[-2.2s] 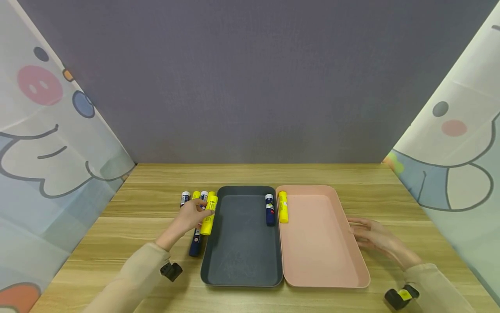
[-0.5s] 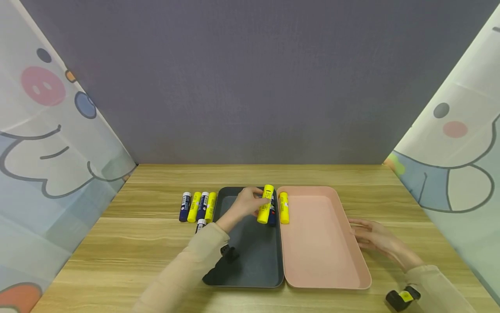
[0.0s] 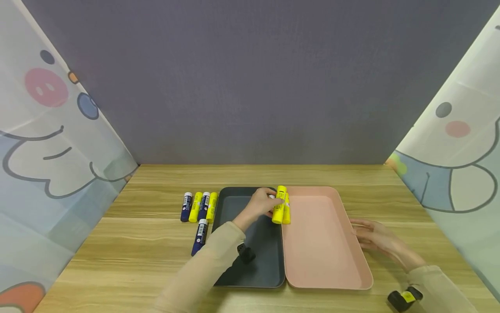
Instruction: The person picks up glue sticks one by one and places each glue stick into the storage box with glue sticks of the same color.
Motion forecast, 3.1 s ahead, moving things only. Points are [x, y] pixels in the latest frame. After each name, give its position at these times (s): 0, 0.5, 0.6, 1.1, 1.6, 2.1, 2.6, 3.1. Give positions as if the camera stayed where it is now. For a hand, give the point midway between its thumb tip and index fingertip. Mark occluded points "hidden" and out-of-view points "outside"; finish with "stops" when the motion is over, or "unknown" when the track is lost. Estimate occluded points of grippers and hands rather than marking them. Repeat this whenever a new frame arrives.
yellow glue stick: [279, 204] [290, 206] [291, 206] [298, 204] [304, 206] [305, 210] [307, 213] [308, 215]
left hand: [281, 200] [291, 201] [293, 200] [304, 201] [306, 204] [306, 207] [308, 211] [309, 212]

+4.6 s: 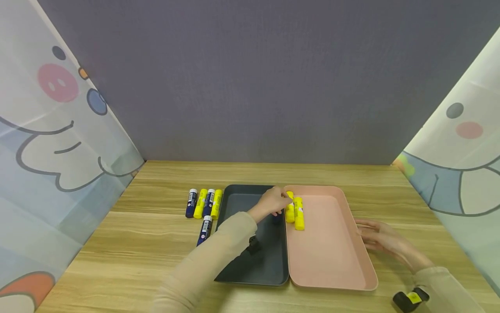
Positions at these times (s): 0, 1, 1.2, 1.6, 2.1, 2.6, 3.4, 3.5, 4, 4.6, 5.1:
left hand: [291, 203] [246, 208] [237, 207] [221, 210] [207, 219] [199, 226] [203, 232] [203, 232] [203, 233] [200, 230] [202, 225]

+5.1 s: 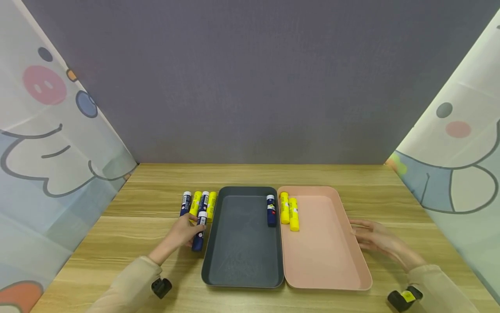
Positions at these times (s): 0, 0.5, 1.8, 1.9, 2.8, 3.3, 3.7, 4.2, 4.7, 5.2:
navy glue stick with white end: [200, 231] [205, 223] [237, 209] [240, 208] [256, 207] [258, 209] [258, 210] [258, 211] [258, 211] [262, 211]
left hand: [196, 228] [201, 219] [237, 204] [239, 204] [256, 204] [258, 206] [258, 208] [259, 210] [260, 211] [256, 206]

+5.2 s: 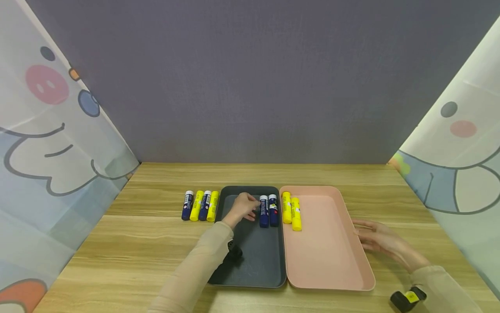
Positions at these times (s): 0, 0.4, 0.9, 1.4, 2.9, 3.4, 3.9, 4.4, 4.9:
left hand: [258, 205] [255, 201] [253, 200] [242, 201] [194, 202] [186, 202] stops

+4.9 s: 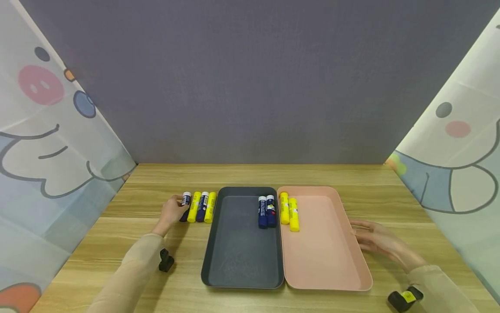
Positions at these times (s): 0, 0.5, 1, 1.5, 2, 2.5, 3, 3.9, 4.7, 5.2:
navy glue stick with white end: [185, 207] [185, 206] [185, 206] [184, 206] [185, 202] [190, 199] [200, 196] [220, 196] [239, 201] [246, 206]
left hand: [181, 204] [179, 205] [179, 206] [179, 204] [179, 200] [185, 197] [196, 194] [218, 193] [237, 199] [244, 204]

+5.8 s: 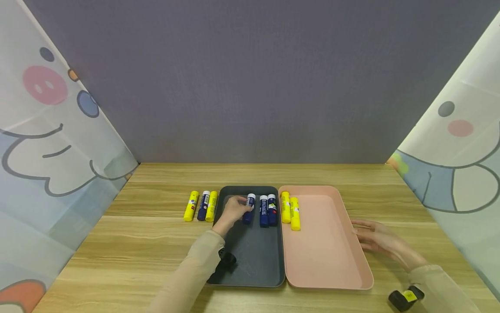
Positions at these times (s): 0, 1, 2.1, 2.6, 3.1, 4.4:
left hand: [248, 208] [249, 210] [244, 204] [237, 202] [222, 202] [191, 200]

